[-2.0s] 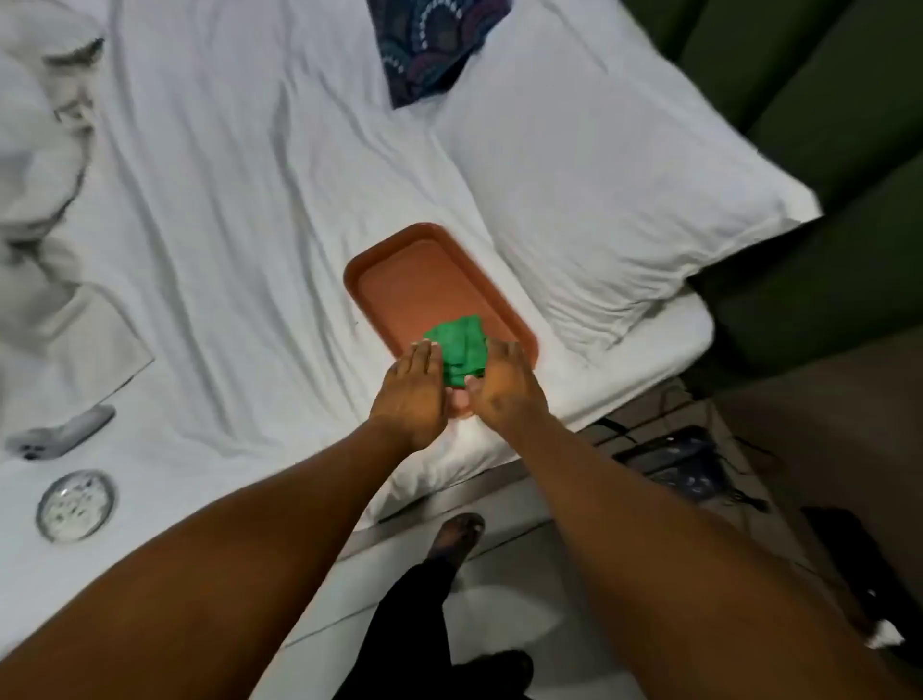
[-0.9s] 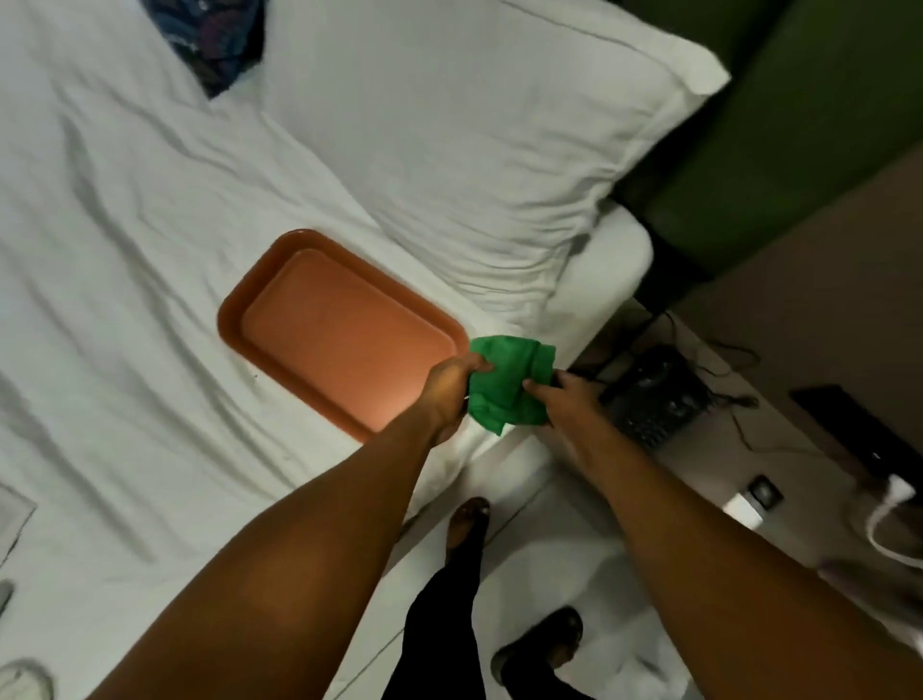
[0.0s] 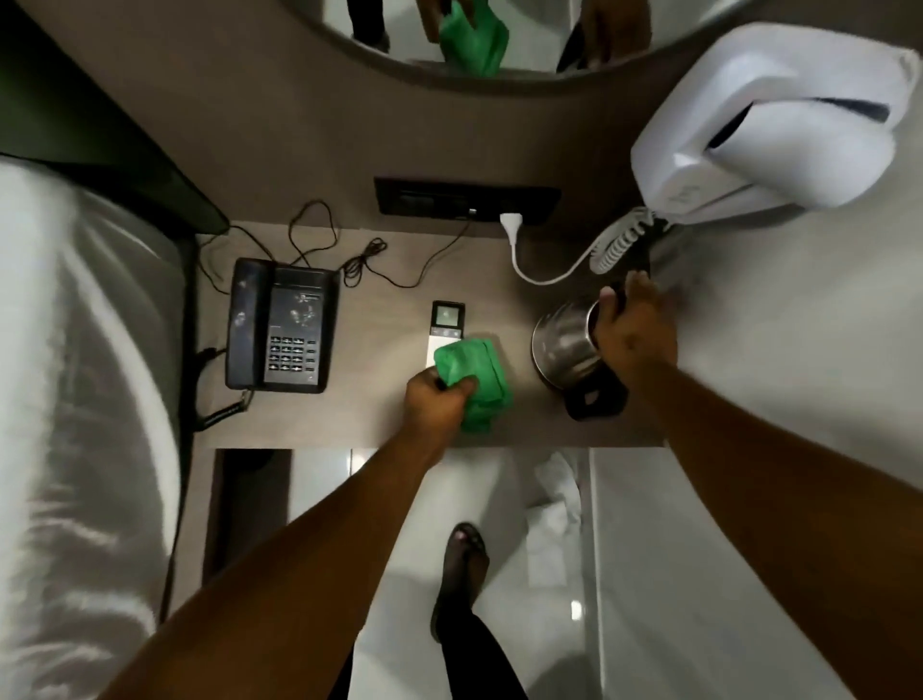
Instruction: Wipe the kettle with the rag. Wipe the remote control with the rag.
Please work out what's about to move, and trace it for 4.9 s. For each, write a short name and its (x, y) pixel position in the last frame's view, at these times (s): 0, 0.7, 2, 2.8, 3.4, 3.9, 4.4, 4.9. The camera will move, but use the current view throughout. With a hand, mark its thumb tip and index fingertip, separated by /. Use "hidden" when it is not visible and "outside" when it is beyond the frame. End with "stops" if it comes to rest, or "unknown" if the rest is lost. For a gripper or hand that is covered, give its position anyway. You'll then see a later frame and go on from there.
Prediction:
green rag: (475, 380) (556, 301) (558, 381) (537, 354) (493, 358) (462, 366) (432, 317) (435, 330)
left hand: (473, 384)/(464, 374) (553, 288)/(564, 290) (558, 374)/(554, 374) (537, 350)/(524, 351) (478, 354)/(479, 350) (424, 360)/(423, 356) (450, 391)/(431, 372) (455, 389)/(433, 370)
right hand: (606, 292)/(627, 283) (613, 290)/(620, 277) (615, 288)/(622, 275) (613, 289)/(621, 275) (606, 286)/(616, 275) (451, 363)/(455, 343) (450, 325)/(440, 300) (445, 331)/(438, 307)

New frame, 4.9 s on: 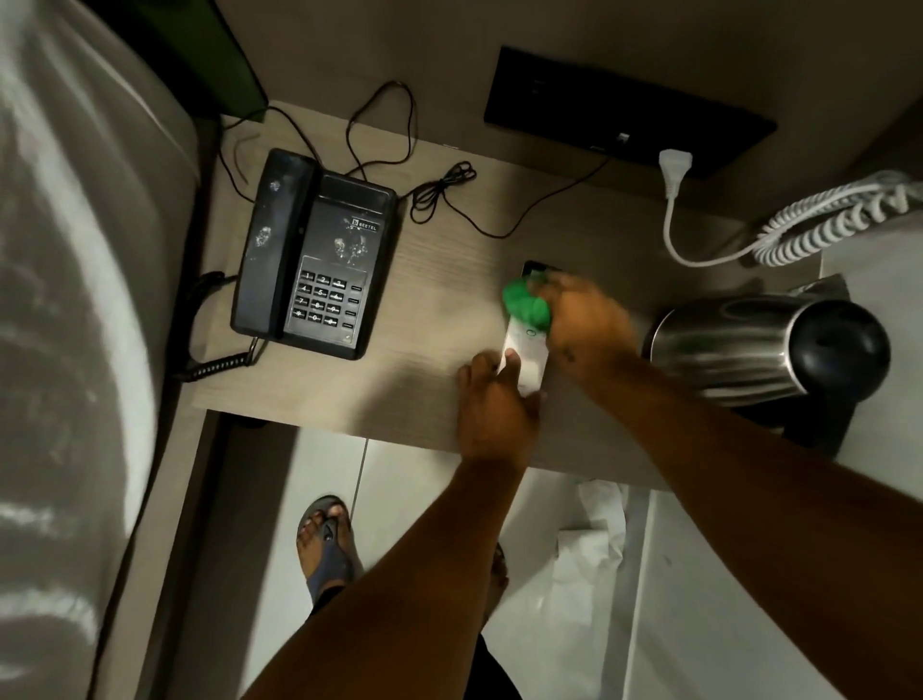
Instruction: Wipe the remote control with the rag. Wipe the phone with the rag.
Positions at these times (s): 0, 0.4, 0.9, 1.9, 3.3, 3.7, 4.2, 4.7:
green rag: (526, 303) (528, 330) (526, 331) (411, 209) (340, 243) (381, 176) (350, 214) (346, 250)
left hand: (540, 388)/(512, 356) (540, 389)/(513, 357) (542, 390)/(518, 357) (378, 357)/(235, 311) (357, 323)/(243, 294) (357, 342)/(242, 292) (359, 336)/(240, 291) (359, 328)/(240, 289)
right hand: (541, 307)/(536, 272) (553, 330)/(536, 304) (540, 339)/(535, 321) (420, 237)/(429, 191) (334, 268)/(345, 227) (377, 169)/(395, 144) (349, 217)/(363, 184) (349, 274)/(348, 224)

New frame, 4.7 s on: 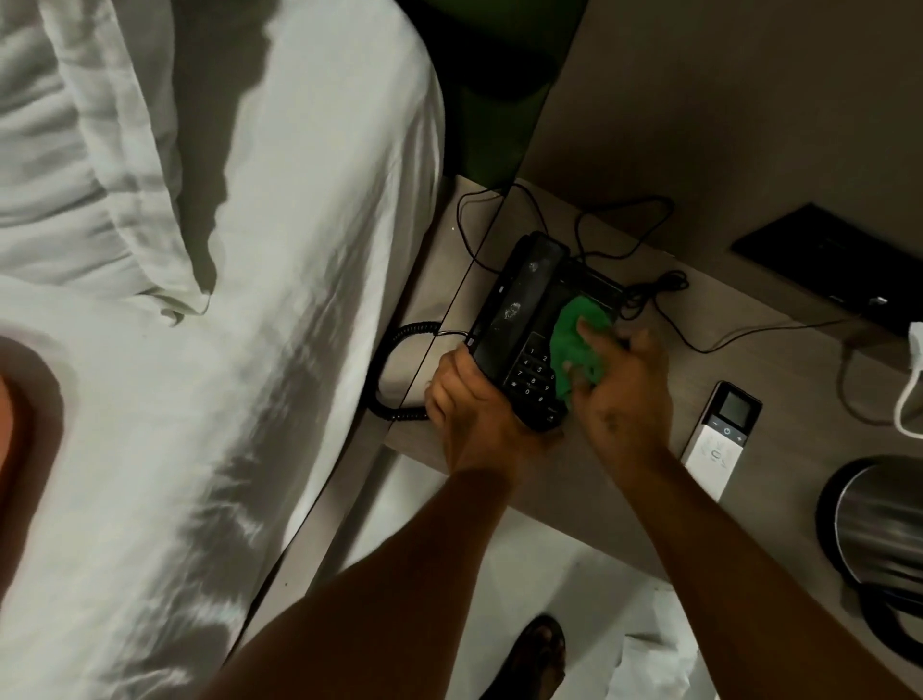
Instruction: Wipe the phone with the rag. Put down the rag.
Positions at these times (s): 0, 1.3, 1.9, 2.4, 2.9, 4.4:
green rag: (578, 341) (517, 270) (508, 330) (510, 311) (597, 256) outside
left hand: (572, 417)/(460, 348) (562, 422)/(457, 353) (562, 421)/(457, 355) (559, 418)/(456, 354) (565, 428)/(456, 353) outside
right hand: (574, 363)/(588, 318) (537, 290)/(516, 254) (534, 344)/(500, 316) (520, 354)/(500, 309) (599, 310)/(594, 266) outside

